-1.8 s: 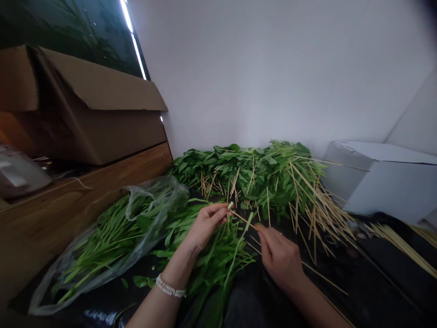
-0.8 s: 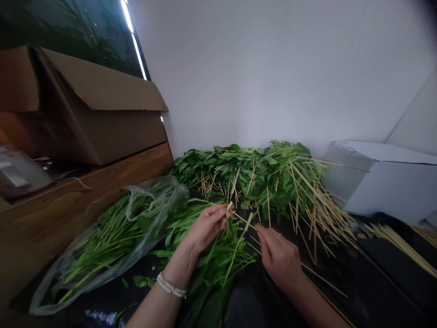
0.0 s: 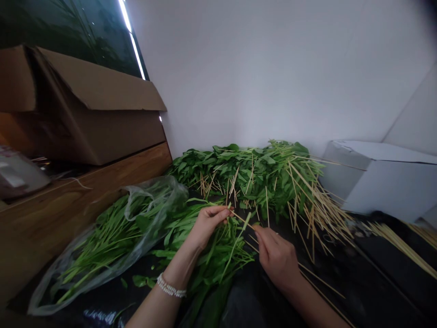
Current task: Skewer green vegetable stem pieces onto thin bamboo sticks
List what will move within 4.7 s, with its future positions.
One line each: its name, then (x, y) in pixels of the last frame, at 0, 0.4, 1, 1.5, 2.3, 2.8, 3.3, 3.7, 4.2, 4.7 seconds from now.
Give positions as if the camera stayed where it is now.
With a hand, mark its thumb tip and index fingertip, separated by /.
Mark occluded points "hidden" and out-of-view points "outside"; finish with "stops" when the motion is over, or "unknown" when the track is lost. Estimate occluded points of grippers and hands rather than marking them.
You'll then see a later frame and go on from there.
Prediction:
thin bamboo skewer: (245, 222) (246, 226) (277, 206) (266, 215) (261, 218) (260, 218) (254, 220) (248, 221) stops
leafy green vegetable stem: (233, 251) (232, 251) (275, 244) (255, 246) (247, 247) (245, 248) (241, 250) stops
leafy green vegetable stem: (221, 233) (226, 237) (266, 231) (254, 233) (250, 234) (248, 235) (244, 237) (239, 239) stops
leafy green vegetable stem: hidden hidden hidden hidden (217, 212) (208, 202) (207, 211) (211, 212) (213, 214) (219, 222)
left hand: (232, 211)/(233, 209) (239, 220)/(240, 221) (211, 204)/(214, 198) (208, 206)/(212, 194) (209, 215)/(222, 210) (210, 204)/(217, 199) (217, 202)/(214, 193) (228, 209)/(228, 203) (229, 209)/(229, 206) (232, 211)/(230, 209)
right hand: (260, 236)/(252, 227) (259, 238)/(250, 227) (289, 222)/(282, 215) (277, 227)/(270, 219) (271, 229)/(265, 222) (270, 230)/(264, 222) (266, 233)/(259, 226) (264, 234)/(255, 225) stops

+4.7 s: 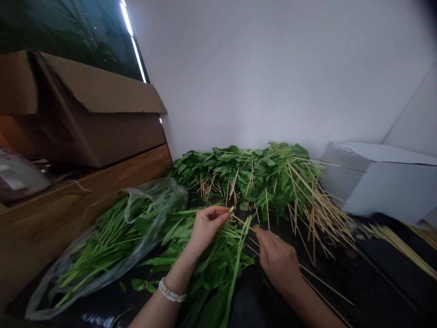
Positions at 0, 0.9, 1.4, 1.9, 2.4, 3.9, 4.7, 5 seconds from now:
leafy green vegetable stem: (218, 225) (220, 232) (221, 232) (226, 236) (237, 229) (231, 235) stops
leafy green vegetable stem: hidden hidden hidden hidden hidden (216, 223) (218, 223) (222, 231)
left hand: (232, 214)/(230, 211) (233, 218)/(233, 220) (233, 220)/(233, 222) (238, 225)/(234, 224) (236, 254)/(240, 245) (227, 211)/(229, 209) (228, 212)/(230, 208) (233, 215)/(236, 222)

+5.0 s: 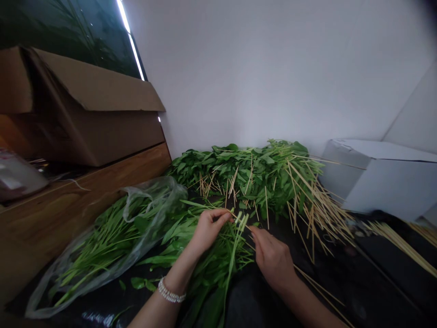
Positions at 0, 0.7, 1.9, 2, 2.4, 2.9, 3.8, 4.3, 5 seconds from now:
thin bamboo skewer: (246, 226) (303, 206) (248, 221) (245, 222) (244, 224) (245, 225) stops
leafy green vegetable stem: (234, 254) (286, 223) (241, 251) (236, 252) (236, 254) (236, 256) stops
leafy green vegetable stem: (230, 233) (275, 199) (232, 232) (230, 233) (229, 234) (230, 236) stops
leafy green vegetable stem: (221, 230) (268, 193) (218, 228) (218, 230) (218, 232) (219, 234) stops
leafy green vegetable stem: hidden hidden (208, 207) (215, 214) (218, 221) (218, 225) (218, 226) (218, 229) (219, 230)
left hand: (232, 214)/(235, 220) (212, 202)/(215, 197) (211, 201)/(212, 197) (217, 205)/(218, 200) (223, 209)/(223, 205) (227, 213)/(226, 209) (228, 214)/(226, 219) (229, 217)/(228, 221) (229, 218)/(227, 223)
right hand: (258, 237)/(249, 228) (310, 214)/(305, 206) (262, 233)/(255, 225) (258, 234)/(252, 225) (260, 237)/(249, 224) (260, 239)/(250, 226) (259, 241)/(247, 230) stops

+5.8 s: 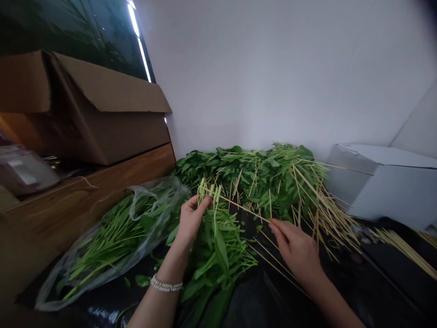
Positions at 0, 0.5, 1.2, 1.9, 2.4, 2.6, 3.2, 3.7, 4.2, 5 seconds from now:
thin bamboo skewer: (243, 209) (267, 194) (267, 172) (252, 175) (265, 177) stops
thin bamboo skewer: (287, 258) (287, 258) (287, 258) (287, 258) (275, 249) (278, 252) (266, 217) (269, 212) (247, 220) (250, 219)
leafy green vegetable stem: (217, 226) (234, 188) (236, 174) hidden hidden hidden hidden hidden hidden hidden
leafy green vegetable stem: hidden hidden hidden hidden hidden hidden hidden (227, 224) (218, 230) (219, 233)
left hand: (211, 197)/(213, 200) (236, 217)/(231, 232) (240, 225)/(239, 228) (239, 225)/(238, 228) (230, 214)/(232, 218) (223, 209)/(225, 211) (258, 267)/(255, 252) (239, 217)/(242, 213) (230, 207)/(232, 206) (233, 209)/(235, 209)
right hand: (274, 228)/(270, 221) (285, 219)/(280, 214) (277, 193)/(274, 193) (255, 167)/(252, 158) (284, 258)/(283, 264) (287, 261)/(283, 269) (274, 225)/(270, 222) (277, 228)/(270, 214) (265, 236)/(256, 223) (267, 236)/(257, 223)

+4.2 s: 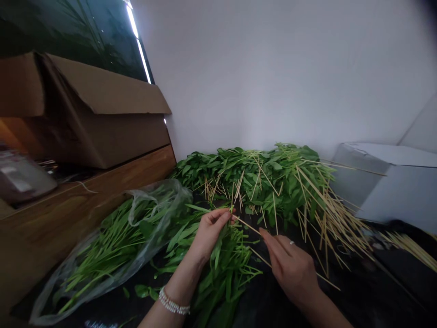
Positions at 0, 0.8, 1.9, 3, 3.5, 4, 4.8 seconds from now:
thin bamboo skewer: (253, 229) (256, 228) (258, 231) (275, 219) (258, 228) stops
leafy green vegetable stem: (221, 237) (222, 241) (226, 242) (305, 220) (288, 229) (242, 246) (243, 246)
leafy green vegetable stem: hidden hidden hidden (221, 220) (215, 209) (222, 224) (222, 223)
left hand: (233, 212)/(235, 211) (236, 214)/(239, 214) (243, 220)/(242, 226) (224, 221)/(227, 218) (221, 205)/(220, 202) (233, 214)/(234, 212) (235, 216)/(235, 213)
right hand: (272, 244)/(261, 229) (274, 243)/(262, 229) (273, 246)/(261, 231) (284, 233)/(277, 227) (273, 242)/(262, 231) stops

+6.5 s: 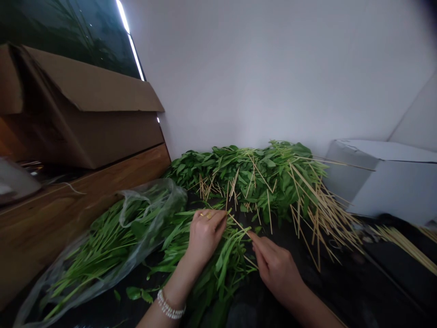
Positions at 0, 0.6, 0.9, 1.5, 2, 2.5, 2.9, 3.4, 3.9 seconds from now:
thin bamboo skewer: (244, 230) (253, 222) (254, 220) (281, 210) (247, 224) stops
leafy green vegetable stem: (231, 246) (240, 239) (240, 239) (277, 238) (240, 247) (238, 247) stops
leafy green vegetable stem: (221, 221) (233, 223) (234, 223) (267, 224) (231, 238) stops
leafy green vegetable stem: hidden hidden hidden (206, 208) (218, 222) stops
left hand: (226, 218)/(229, 215) (220, 221)/(226, 220) (220, 241)/(232, 237) (209, 204)/(216, 195) (227, 216)/(228, 214) (227, 215)/(227, 211) stops
right hand: (257, 248)/(246, 232) (269, 237)/(258, 226) (270, 237)/(259, 225) (291, 225)/(283, 220) (268, 240)/(256, 226) stops

